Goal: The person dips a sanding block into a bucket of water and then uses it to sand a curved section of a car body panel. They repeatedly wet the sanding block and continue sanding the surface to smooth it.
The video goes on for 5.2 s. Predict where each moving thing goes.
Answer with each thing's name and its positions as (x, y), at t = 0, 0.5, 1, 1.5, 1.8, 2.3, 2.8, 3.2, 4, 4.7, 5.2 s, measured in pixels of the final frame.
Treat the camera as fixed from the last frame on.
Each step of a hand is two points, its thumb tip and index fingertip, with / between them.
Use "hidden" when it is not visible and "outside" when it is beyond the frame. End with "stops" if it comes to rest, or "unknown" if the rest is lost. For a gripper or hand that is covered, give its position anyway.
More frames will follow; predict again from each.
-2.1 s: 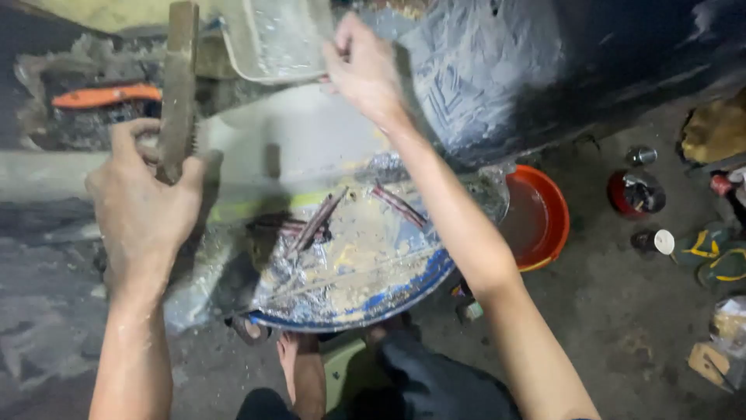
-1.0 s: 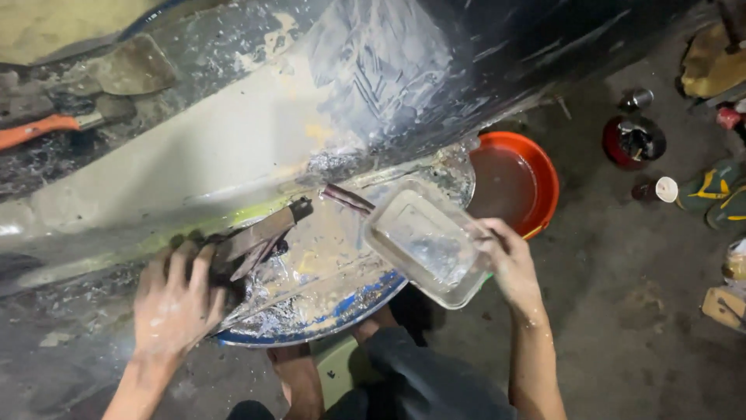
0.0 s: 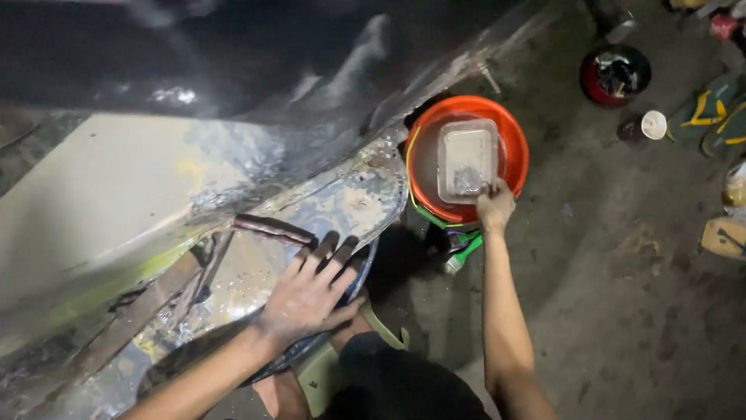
clear plastic container: (469, 161) (468, 157) (460, 156) (455, 158) (451, 162) (452, 162) (452, 164) (458, 172) (477, 186) (450, 209) (357, 278)
left hand: (365, 301)/(353, 272) (374, 293)/(365, 261) (371, 294)/(362, 265) (374, 296)/(361, 266) (374, 295)/(360, 265) (374, 290)/(362, 263) (373, 294)/(361, 266) (366, 295)/(351, 270) (362, 293)/(352, 274) (366, 206)/(370, 176) (270, 267)/(299, 224)
right hand: (485, 184)/(489, 186) (484, 183)/(490, 173) (475, 185)/(480, 171) (471, 186)/(473, 171) (472, 188)/(474, 175) (476, 189)/(463, 170) (474, 196)/(463, 176) (484, 198)/(474, 177) (513, 217)/(490, 198) (514, 226)/(489, 211) (432, 273)/(420, 282)

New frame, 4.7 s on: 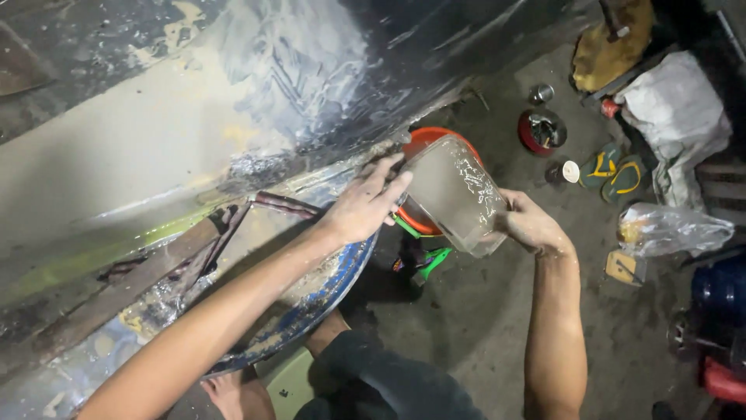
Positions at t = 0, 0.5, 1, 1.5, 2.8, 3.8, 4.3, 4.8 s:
clear plastic container: (455, 195) (400, 230) (236, 230) (14, 143) (27, 69) outside stops
folded dark red sandpaper: (216, 247) (216, 247) (216, 247) (216, 247) (216, 247) (179, 223) (152, 205) (58, 71)
left hand: (411, 171)/(400, 157) (342, 204)/(352, 183) (113, 251)/(140, 185) outside outside (196, 251)/(198, 228) (112, 242)/(116, 223) (27, 96)/(10, 79)
right hand: (494, 221)/(473, 209) (451, 236)/(442, 242) (315, 209)/(265, 185) (95, 92)/(129, 109) (100, 23)/(83, 25) (230, 243)/(219, 221) (143, 212)/(131, 204) (56, 78)/(44, 65)

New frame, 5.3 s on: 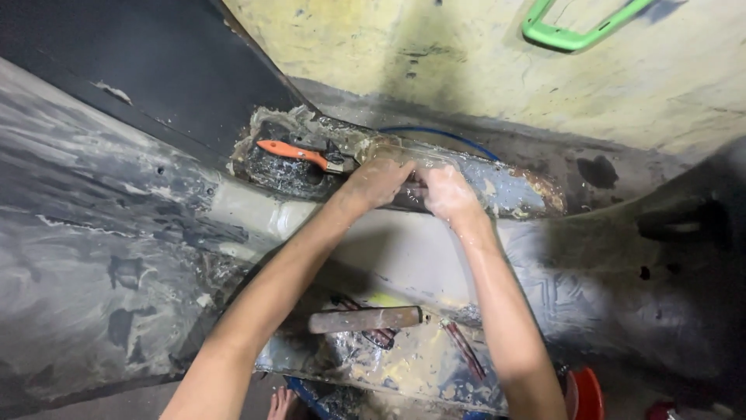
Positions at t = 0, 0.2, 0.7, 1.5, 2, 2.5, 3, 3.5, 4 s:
folded dark red sandpaper: (415, 182) (413, 183) (431, 183) (416, 190) (426, 180) (419, 180) stops
left hand: (396, 185)/(405, 172) (399, 194)/(408, 171) (408, 192)/(416, 184) (403, 202)/(405, 184) (409, 178)/(406, 189) (413, 179)/(412, 171) (408, 176)/(407, 167) (401, 172)/(403, 173) (406, 171)/(420, 172)
right hand: (420, 194)/(422, 191) (419, 199)/(423, 191) (429, 195)/(431, 190) (419, 209)/(420, 195) (430, 197)/(431, 177) (424, 185)/(424, 180) (421, 192)/(422, 182) (410, 185)/(410, 181) (435, 188)/(418, 187)

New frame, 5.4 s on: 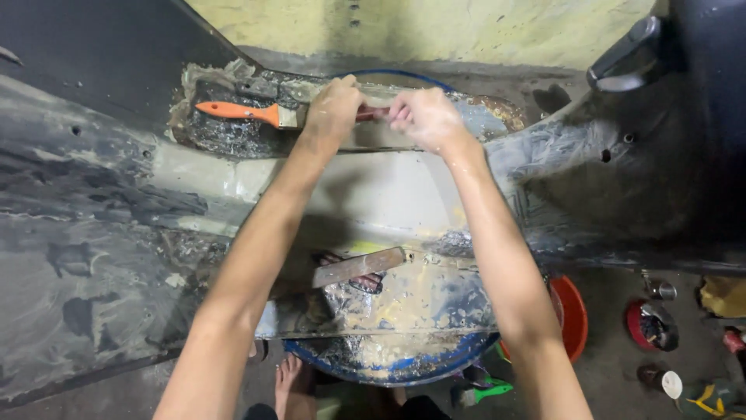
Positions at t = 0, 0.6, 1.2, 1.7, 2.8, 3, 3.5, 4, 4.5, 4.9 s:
folded dark red sandpaper: (373, 113) (377, 108) (384, 119) (380, 120) (377, 117) (377, 119) (379, 119) (375, 124) (389, 110) (445, 186)
left hand: (362, 111)/(358, 115) (359, 131)/(370, 126) (373, 136)/(371, 123) (364, 127)/(363, 121) (368, 121)/(371, 101) (368, 137)/(366, 101) (362, 136)/(359, 126) (356, 148)/(368, 119) (373, 126)/(383, 103) (421, 201)/(431, 192)
right hand: (396, 126)/(391, 123) (393, 137)/(387, 127) (384, 144)/(382, 127) (378, 131)/(385, 130) (381, 141)/(388, 124) (380, 130)/(391, 130) (377, 144)/(383, 127) (377, 147)/(381, 135) (397, 132)/(404, 120) (432, 233)/(444, 207)

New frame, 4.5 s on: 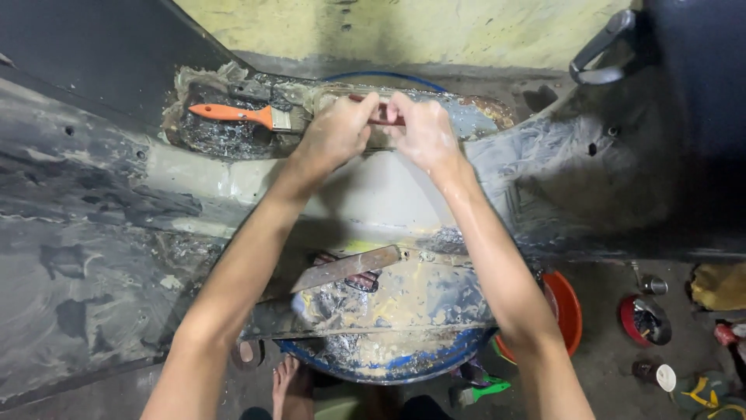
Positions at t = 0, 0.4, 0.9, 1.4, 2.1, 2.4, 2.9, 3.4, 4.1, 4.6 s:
folded dark red sandpaper: (381, 112) (438, 185) (454, 180) (491, 174) (499, 180) (509, 204) (485, 154) (522, 214) (529, 205) (502, 196)
left hand: (366, 127)/(375, 105) (415, 200)/(424, 190) (453, 205)/(441, 162) (540, 250)/(487, 150) (549, 225)/(493, 144) (545, 261)/(509, 171) (533, 174)/(482, 123) (556, 274)/(535, 187) (573, 268)/(525, 172) (537, 257)/(502, 171)
right hand: (390, 133)/(396, 121) (427, 231)/(438, 205) (420, 262)/(447, 223) (423, 337)/(429, 317) (432, 310)/(443, 296) (429, 308)/(441, 288) (429, 311)/(439, 291) (427, 312)/(443, 296) (430, 312)/(445, 293) (432, 316)/(440, 291)

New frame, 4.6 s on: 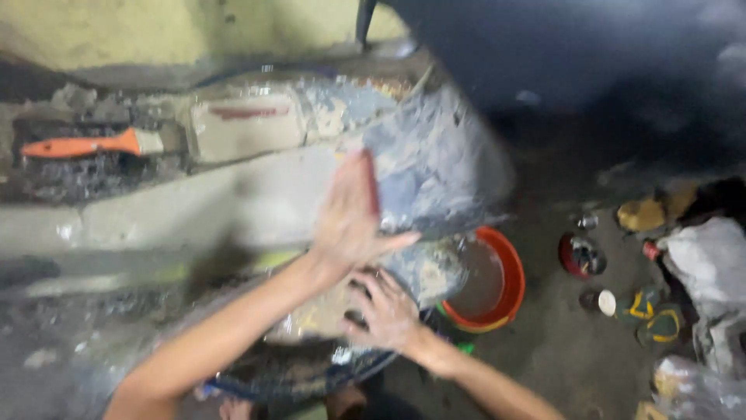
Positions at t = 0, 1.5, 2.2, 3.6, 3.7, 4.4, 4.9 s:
folded dark red sandpaper: (369, 184) (456, 168) (378, 202) (354, 141) (366, 184) (386, 213) (357, 149)
left hand: (416, 240)/(365, 158) (544, 225)/(450, 123) (401, 276)/(374, 180) (410, 178)/(355, 118) (415, 245)/(365, 162) (424, 288)/(388, 186) (415, 202)/(358, 140)

